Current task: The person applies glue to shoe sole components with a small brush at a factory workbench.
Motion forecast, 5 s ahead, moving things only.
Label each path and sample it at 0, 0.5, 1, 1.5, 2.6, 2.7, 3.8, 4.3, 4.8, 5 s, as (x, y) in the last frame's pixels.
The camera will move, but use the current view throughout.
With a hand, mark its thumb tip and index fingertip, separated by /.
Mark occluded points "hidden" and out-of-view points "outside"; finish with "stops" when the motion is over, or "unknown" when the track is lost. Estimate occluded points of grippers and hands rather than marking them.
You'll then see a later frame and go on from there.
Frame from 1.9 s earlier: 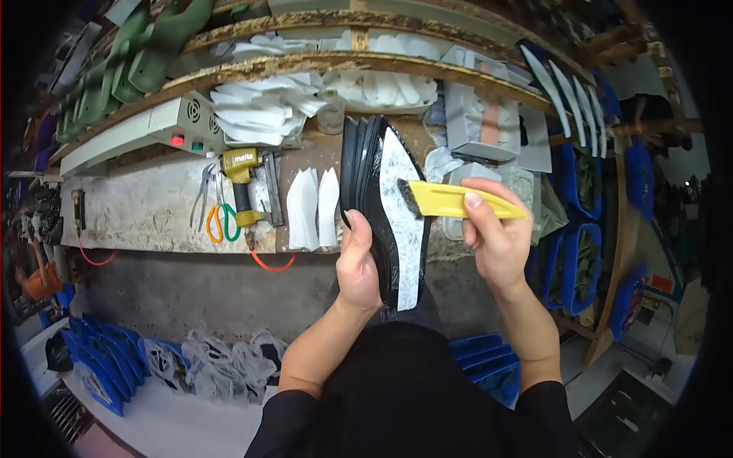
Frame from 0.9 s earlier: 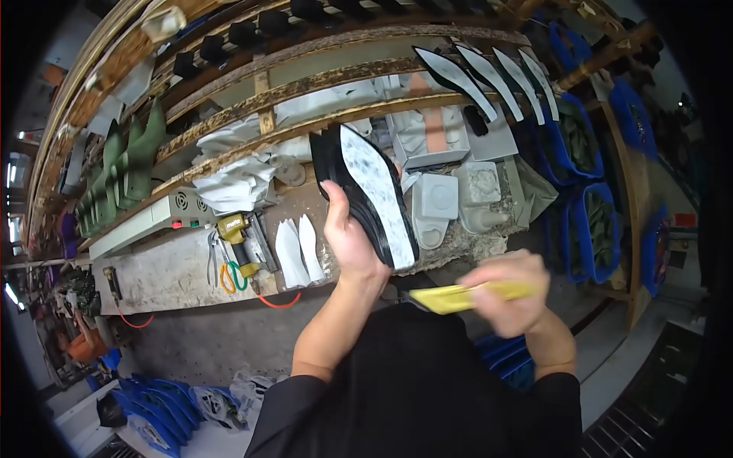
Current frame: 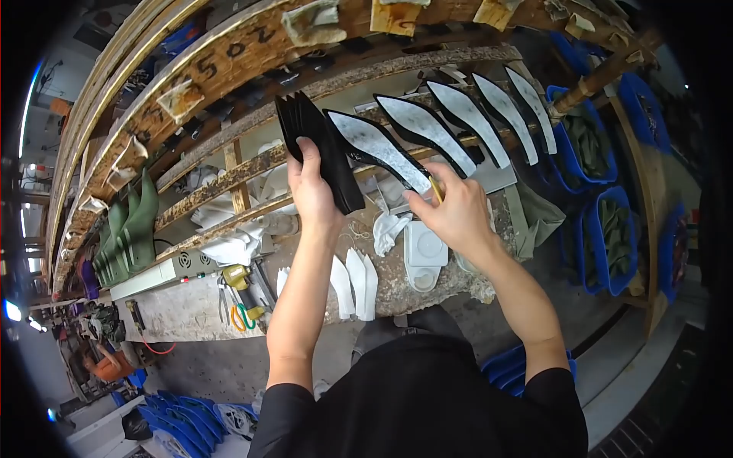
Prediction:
yellow glue brush: (435, 189) (468, 246) (374, 350) (441, 328) (433, 286) (432, 289) (399, 343) (336, 371) (344, 368) (354, 347)
stack of black shoe pieces: (321, 155) (296, 193) (304, 300) (301, 332) (319, 341) (321, 342) (364, 337) (330, 355) (305, 381) (307, 383)
left hand: (301, 142)/(316, 133) (264, 188)/(285, 163) (262, 299)/(286, 257) (267, 327)/(271, 291) (329, 363)/(309, 322) (330, 363)/(311, 321) (362, 372)/(358, 307) (334, 395)/(321, 324) (311, 420)/(289, 348) (317, 423)/(294, 352)
right hand: (415, 194)/(429, 169) (440, 231)/(449, 205) (338, 362)/(346, 311) (432, 317)/(446, 288) (438, 289)/(435, 285) (439, 288)/(435, 285) (414, 359)/(404, 351) (367, 385)/(345, 389) (346, 365)/(329, 355) (367, 341)/(353, 332)

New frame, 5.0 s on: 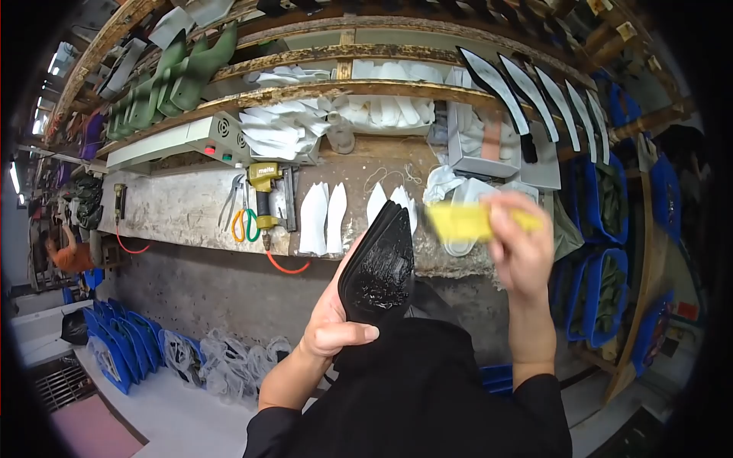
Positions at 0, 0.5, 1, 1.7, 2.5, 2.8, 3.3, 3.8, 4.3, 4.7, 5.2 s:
yellow glue brush: (475, 222) (470, 279) (478, 217) (350, 305) (300, 359) (257, 355) (244, 229) (408, 196) (389, 216) (385, 211) (380, 193)
stack of black shoe pieces: (378, 275) (370, 261) (379, 278) (297, 252) (271, 243) (259, 257) (273, 267) (290, 238) (346, 219) (326, 204) (309, 190)
white leaf-shaped insert: (377, 203) (377, 203) (377, 203) (377, 203) (377, 203) (377, 203) (377, 203) (377, 203) (368, 216) (324, 205) (310, 194)
left hand: (368, 338)/(373, 232) (371, 323)/(363, 237) (377, 342)/(367, 233) (237, 240)/(287, 186) (231, 215)/(256, 182) (225, 226)/(250, 194) (234, 241)/(262, 209) (253, 228)/(282, 204) (323, 209)/(350, 201) (299, 199)/(329, 180) (283, 208)/(322, 171)
right hand: (493, 217)/(484, 201) (489, 278)/(481, 262) (501, 224)/(487, 204) (378, 339)/(345, 339) (322, 380)/(307, 376) (284, 375)/(265, 374) (268, 237)/(247, 237) (413, 201)/(407, 188) (392, 218)/(393, 214) (395, 200)/(388, 191) (390, 196)/(382, 178)

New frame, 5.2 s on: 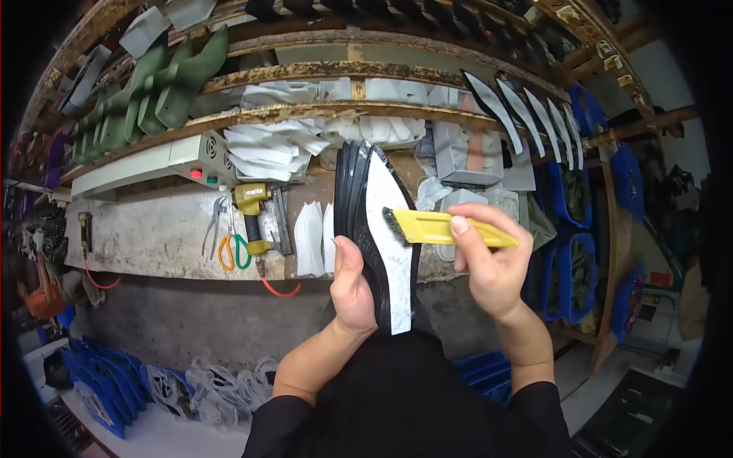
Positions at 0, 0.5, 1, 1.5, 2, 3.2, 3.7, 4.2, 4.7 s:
yellow glue brush: (449, 229) (492, 220) (525, 238) (501, 165) (519, 195) (502, 262) (485, 278) (491, 279) (506, 244)
stack of black shoe pieces: (361, 223) (400, 225) (400, 153) (424, 97) (414, 104) (404, 290) (457, 278) (442, 291) (441, 306)
white leaf-shaped insert: (391, 235) (430, 234) (418, 155) (459, 109) (458, 100) stops
left hand: (334, 244)/(371, 203) (371, 235)/(408, 199) (391, 139)/(414, 116) (419, 82)/(414, 70) (417, 86)/(393, 68) (408, 313)/(402, 268) (454, 318)/(452, 246) (437, 345)/(433, 258) (436, 361)/(439, 270)
right hand: (458, 232)/(451, 216) (510, 226)/(507, 209) (515, 221)/(504, 194) (482, 161)/(493, 146) (508, 178)/(510, 168) (511, 259)/(503, 253) (498, 296)/(496, 287) (491, 304)/(490, 299) (514, 268)/(506, 257)

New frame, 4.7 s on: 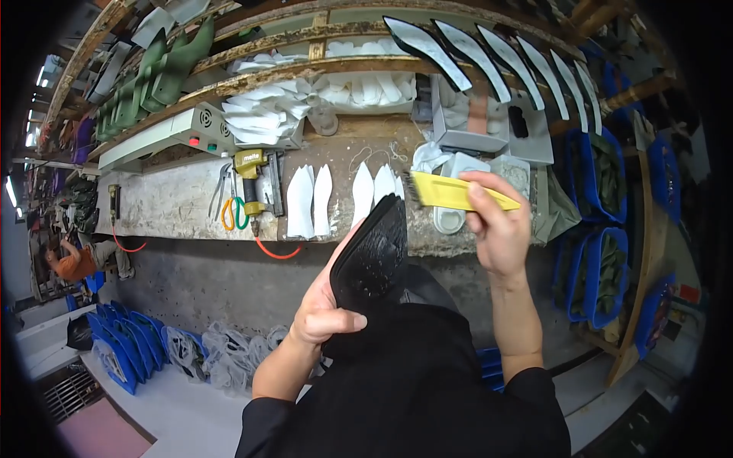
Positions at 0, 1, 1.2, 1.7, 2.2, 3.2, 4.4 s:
yellow glue brush: (458, 194) (401, 248) (379, 266) (396, 321) (350, 324) (238, 210) (374, 192)
stack of black shoe pieces: (370, 266) (369, 251) (369, 255) (349, 229) (308, 203) (231, 195) (327, 197)
left hand: (356, 331)/(375, 224) (367, 305)/(358, 215) (370, 308)/(364, 217) (282, 227)/(326, 172) (249, 195)/(274, 152) (191, 181)/(231, 144) (308, 192)/(329, 178)
right hand: (470, 227)/(458, 210) (429, 273)/(414, 265) (407, 278)/(388, 271) (430, 298)/(410, 291) (387, 302)/(362, 302) (255, 208)/(248, 204) (379, 193)/(379, 187)

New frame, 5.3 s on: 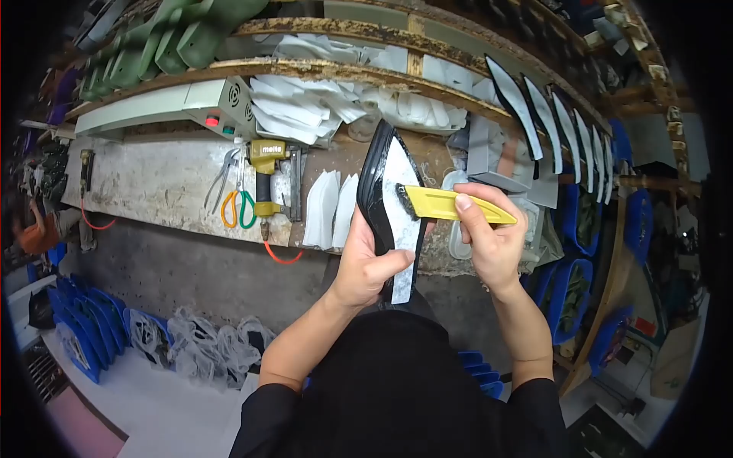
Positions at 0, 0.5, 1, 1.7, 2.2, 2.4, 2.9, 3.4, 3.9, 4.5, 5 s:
yellow glue brush: (455, 205) (497, 174) (524, 286) (517, 174) (528, 213) (509, 262) (477, 259) (511, 272) (510, 303) (541, 258) (539, 282)
stack of black shoe pieces: (378, 206) (371, 221) (397, 174) (454, 75) (415, 91) (397, 167) (396, 277) (408, 296) (478, 292) (466, 311) (457, 321)
white leaf-shaped insert: (401, 212) (396, 231) (414, 171) (480, 97) (478, 88) stops
left hand: (408, 260)/(396, 184) (381, 292)/(394, 197) (365, 135)/(420, 119) (456, 65)/(453, 44) (427, 84)/(411, 54) (367, 128)/(380, 101) (379, 251)/(392, 232) (411, 311)/(407, 264) (470, 327)/(481, 253) (451, 357)/(468, 270) (442, 368)/(458, 281)
right hand: (464, 200)/(456, 190) (499, 173)/(491, 150) (520, 276)/(520, 249) (496, 163)/(508, 151) (523, 188)/(521, 184) (510, 244)/(507, 245) (477, 260)/(475, 256) (513, 273)/(508, 267) (525, 304)/(530, 296) (541, 256)/(541, 240) (549, 260)/(542, 246)

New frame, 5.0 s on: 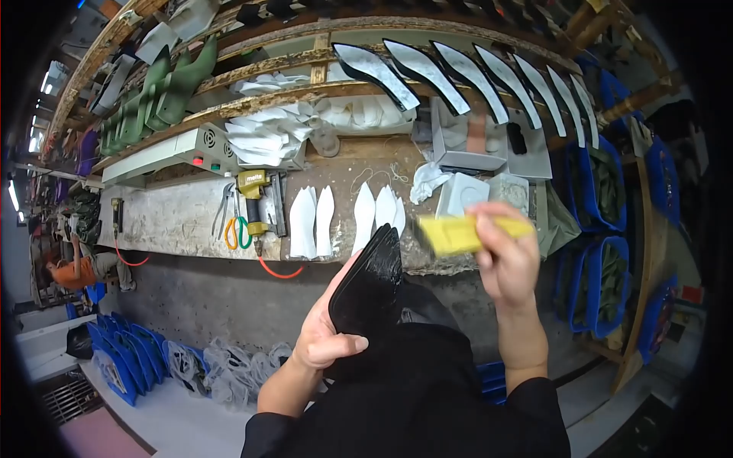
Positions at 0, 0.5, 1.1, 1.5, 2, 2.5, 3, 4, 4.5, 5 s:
yellow glue brush: (470, 234) (480, 261) (475, 274) (376, 285) (285, 266) (251, 277) (246, 321) (213, 309) (195, 306) (183, 231)
stack of black shoe pieces: (368, 292) (372, 295) (384, 285) (359, 294) (275, 263) (240, 223) (233, 202) (211, 219) (194, 229) (203, 252)
left hand: (357, 347)/(364, 248) (360, 356)/(369, 259) (377, 351)/(375, 253) (353, 357)/(347, 250) (253, 280)/(267, 226) (231, 246)/(220, 191) (218, 211)/(211, 164) (191, 204)/(197, 174) (167, 207)/(180, 175) (171, 237)/(204, 203)
right hand: (472, 203)/(460, 189) (480, 235)/(468, 220) (481, 257)/(469, 243) (415, 295)/(391, 290) (306, 269)/(273, 261) (273, 288)/(236, 271) (261, 341)/(238, 338) (229, 327)/(213, 328) (207, 340)/(190, 330) (193, 251)/(181, 240)

